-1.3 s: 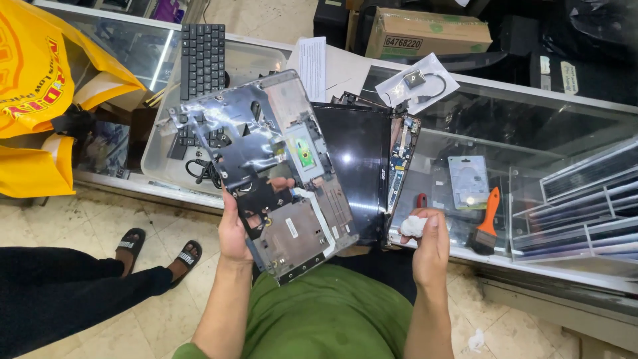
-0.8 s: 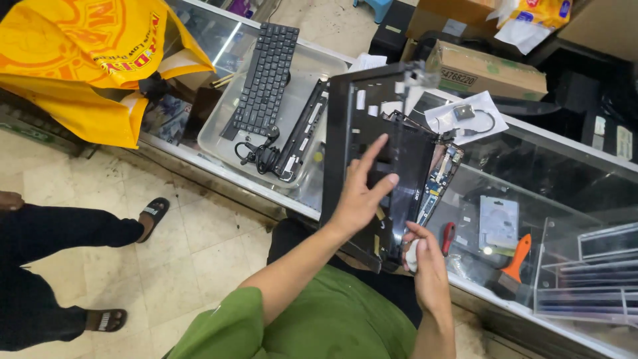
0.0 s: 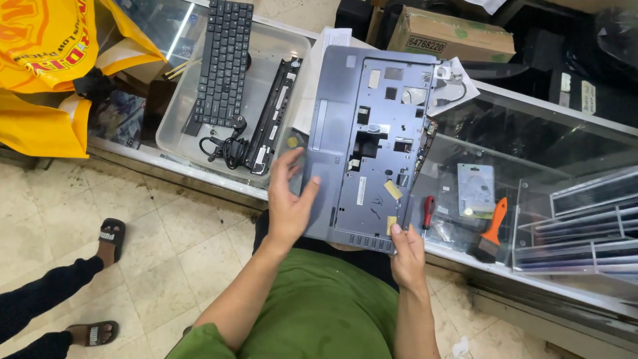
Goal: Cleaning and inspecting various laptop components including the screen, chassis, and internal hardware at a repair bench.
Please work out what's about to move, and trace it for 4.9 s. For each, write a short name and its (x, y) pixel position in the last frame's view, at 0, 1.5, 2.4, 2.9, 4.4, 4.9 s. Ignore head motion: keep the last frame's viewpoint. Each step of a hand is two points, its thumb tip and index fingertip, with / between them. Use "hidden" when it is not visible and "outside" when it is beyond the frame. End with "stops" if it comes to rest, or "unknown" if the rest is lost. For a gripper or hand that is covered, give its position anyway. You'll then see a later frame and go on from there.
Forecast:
gray laptop palmrest casing: (369, 148) (400, 125) (377, 133) (372, 138) (345, 143) (345, 143)
crumpled white tissue: hidden (368, 190) (339, 210) (363, 204) (406, 256) (414, 294)
left hand: (317, 178)/(302, 149) (346, 200)/(350, 190) (322, 184)/(318, 209) (309, 183)/(326, 202) (276, 188)/(280, 184) (286, 223)/(289, 228)
right hand: (401, 226)/(390, 228) (371, 197)/(375, 187) (334, 220)/(332, 207) (364, 216)/(364, 206) (398, 248)/(389, 248) (405, 280)/(405, 289)

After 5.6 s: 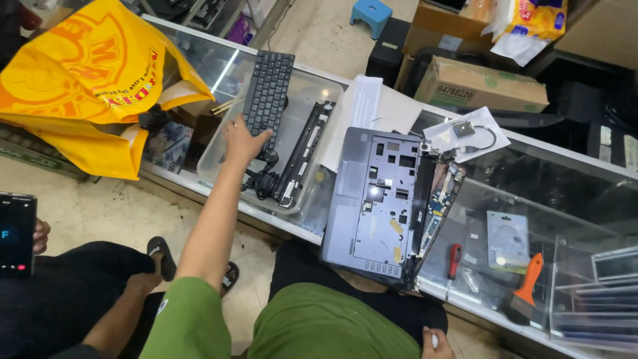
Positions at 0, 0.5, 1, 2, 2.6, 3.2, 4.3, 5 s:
black laptop keyboard: (266, 102) (261, 100) (291, 143) (405, 212) (388, 226) (400, 246) (392, 234) (365, 213)
crumpled white tissue: (435, 341) (436, 341) (436, 345) (398, 264) (419, 260) (396, 236) (367, 266) (352, 275)
left hand: (271, 131)/(241, 112) (272, 125)/(239, 98) (250, 184)/(304, 163) (380, 279)/(361, 223) (349, 229)/(356, 240) (359, 246)/(370, 253) (354, 242)/(358, 249) (328, 227)/(337, 235)
right hand: (427, 327)/(426, 339) (428, 327)/(427, 339) (432, 346)/(436, 333) (402, 266)/(397, 250) (416, 262)/(420, 243) (400, 240)/(398, 232) (372, 267)/(371, 265) (362, 285)/(355, 277)

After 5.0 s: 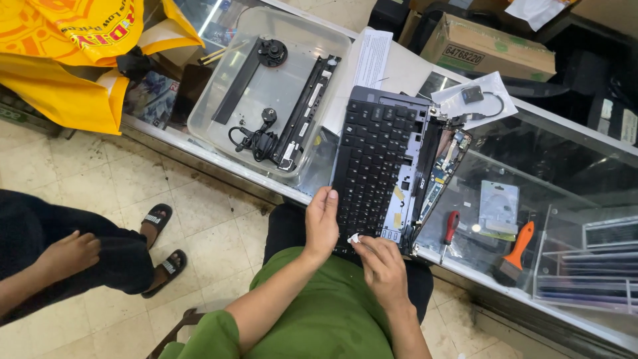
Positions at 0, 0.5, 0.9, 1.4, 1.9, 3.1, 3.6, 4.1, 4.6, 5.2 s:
gray laptop palmrest casing: (407, 175) (407, 175) (407, 175) (407, 175) (407, 175) (407, 175) (407, 175) (407, 175) (396, 158) (398, 160)
black laptop keyboard: (371, 177) (372, 196) (365, 207) (356, 200) (327, 180) (348, 166) (290, 119) (265, 129) stops
crumpled white tissue: (354, 239) (354, 243) (355, 246) (359, 246) (412, 258) (420, 239) (420, 238) (420, 238) (426, 242) (437, 249)
left hand: (332, 191)/(340, 200) (349, 200)/(345, 185) (342, 219)/(382, 227) (333, 202)/(387, 211) (343, 204)/(332, 172) (375, 190)/(347, 151) (320, 141)/(283, 110) (294, 140)/(261, 114) (350, 190)/(329, 167) (339, 175)/(331, 165)
right hand: (363, 249)/(357, 242) (381, 246)/(383, 233) (358, 256)/(354, 251) (366, 256)/(360, 249) (417, 255)/(407, 247) (406, 234)/(412, 229) (402, 231)/(410, 227) (406, 234)/(412, 229) (414, 232)/(416, 231) (427, 238)/(427, 234)

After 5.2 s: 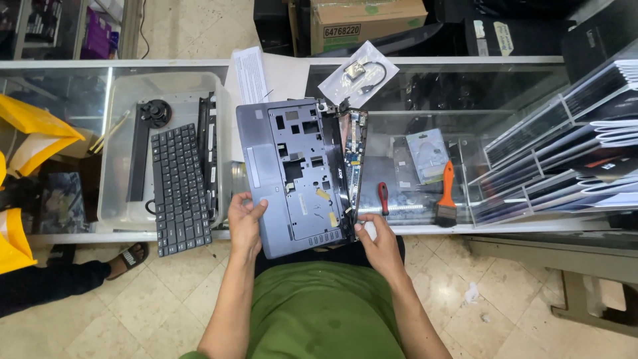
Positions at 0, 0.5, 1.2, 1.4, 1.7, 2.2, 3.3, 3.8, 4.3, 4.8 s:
gray laptop palmrest casing: (291, 177) (342, 163) (442, 109) (429, 119) (424, 119) (413, 120) (410, 154) stops
black laptop screen assembly: (337, 170) (337, 170) (301, 179) (304, 179) (305, 179) (306, 179) (308, 174) (302, 148) (303, 167) (307, 174)
crumpled white tissue: (370, 230) (398, 211) (435, 185) (428, 185) (423, 186) hidden (362, 224) (383, 214) (391, 182) (402, 138)
left hand: (264, 200)/(254, 195) (293, 198)/(283, 189) (264, 221)/(251, 210) (260, 215)/(255, 209) (259, 209)/(258, 205) (267, 209)/(259, 203) (276, 195)/(263, 191) (253, 200)/(238, 193) (255, 211)/(242, 200) (263, 211)/(251, 201)
right hand: (356, 226)/(358, 220) (367, 249)/(372, 255) (440, 163)/(439, 166) (433, 163)/(432, 167) (425, 165)/(428, 169) (414, 181)/(438, 182) (349, 225)/(357, 214) (370, 209)/(369, 201) (382, 123)/(391, 112) (376, 140)/(377, 142)

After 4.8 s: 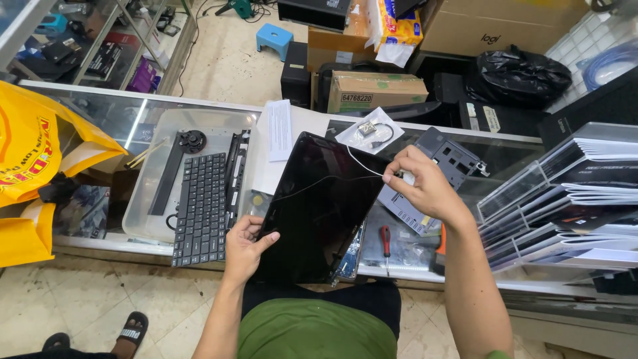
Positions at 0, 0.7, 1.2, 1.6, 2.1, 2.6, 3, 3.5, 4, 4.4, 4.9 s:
black laptop screen assembly: (319, 207) (313, 222) (311, 216) (312, 209) (336, 204) (333, 203) (326, 205) (328, 204) (338, 193) (329, 194) (337, 192)
crumpled white tissue: (408, 178) (446, 187) (372, 217) (369, 226) (382, 224) (395, 221) (405, 219) (383, 173) (300, 184) (282, 198) (259, 216)
left hand: (278, 233)/(269, 223) (278, 235)/(271, 226) (273, 236)/(263, 226) (271, 234)/(261, 217) (293, 214)/(292, 210) (295, 216)/(293, 212) (290, 211)/(290, 211) (293, 220)/(295, 214) (293, 212)/(289, 214) (291, 208)/(289, 214) (280, 212)/(284, 227)
right hand: (387, 178)/(387, 181) (447, 164)/(433, 178) (358, 209)/(357, 211) (355, 217)/(349, 214) (369, 204)/(366, 200) (368, 201)/(365, 196) (396, 220)/(415, 206) (385, 182)/(392, 171) (298, 213)/(293, 192) (327, 197)/(315, 182) (265, 237)/(249, 238)

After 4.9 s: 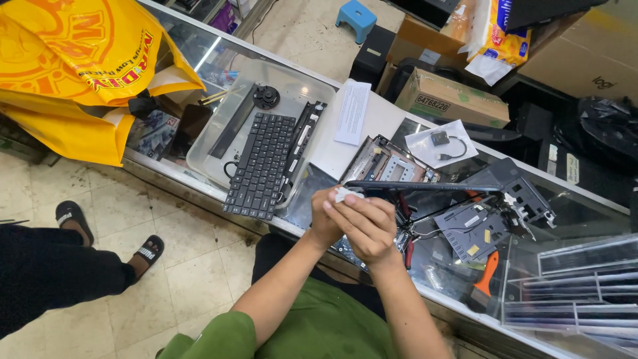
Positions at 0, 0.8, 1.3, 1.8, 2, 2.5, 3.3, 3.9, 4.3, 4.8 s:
black laptop screen assembly: (419, 194) (406, 206) (395, 207) (372, 190) (356, 174) (366, 199) (374, 216) (385, 221) (390, 220) (398, 219)
crumpled white tissue: (345, 194) (505, 183) (459, 186) (424, 264) (448, 279) hidden hidden hidden (419, 213) hidden
left hand: (354, 196)/(350, 211) (364, 201)/(362, 205) (364, 204)/(361, 206) (331, 193)/(329, 188) (306, 177)/(306, 178) (304, 170)/(315, 159) (294, 229)/(287, 171) (341, 221)/(334, 213) stops
right hand: (346, 217)/(326, 211) (498, 191)/(487, 181) (462, 203)/(445, 188) (435, 273)/(438, 272) (458, 278)/(470, 278) (424, 257)/(443, 236) (438, 238)/(441, 234) (463, 229)/(453, 205) (421, 216)/(423, 205) (381, 224)/(364, 208)

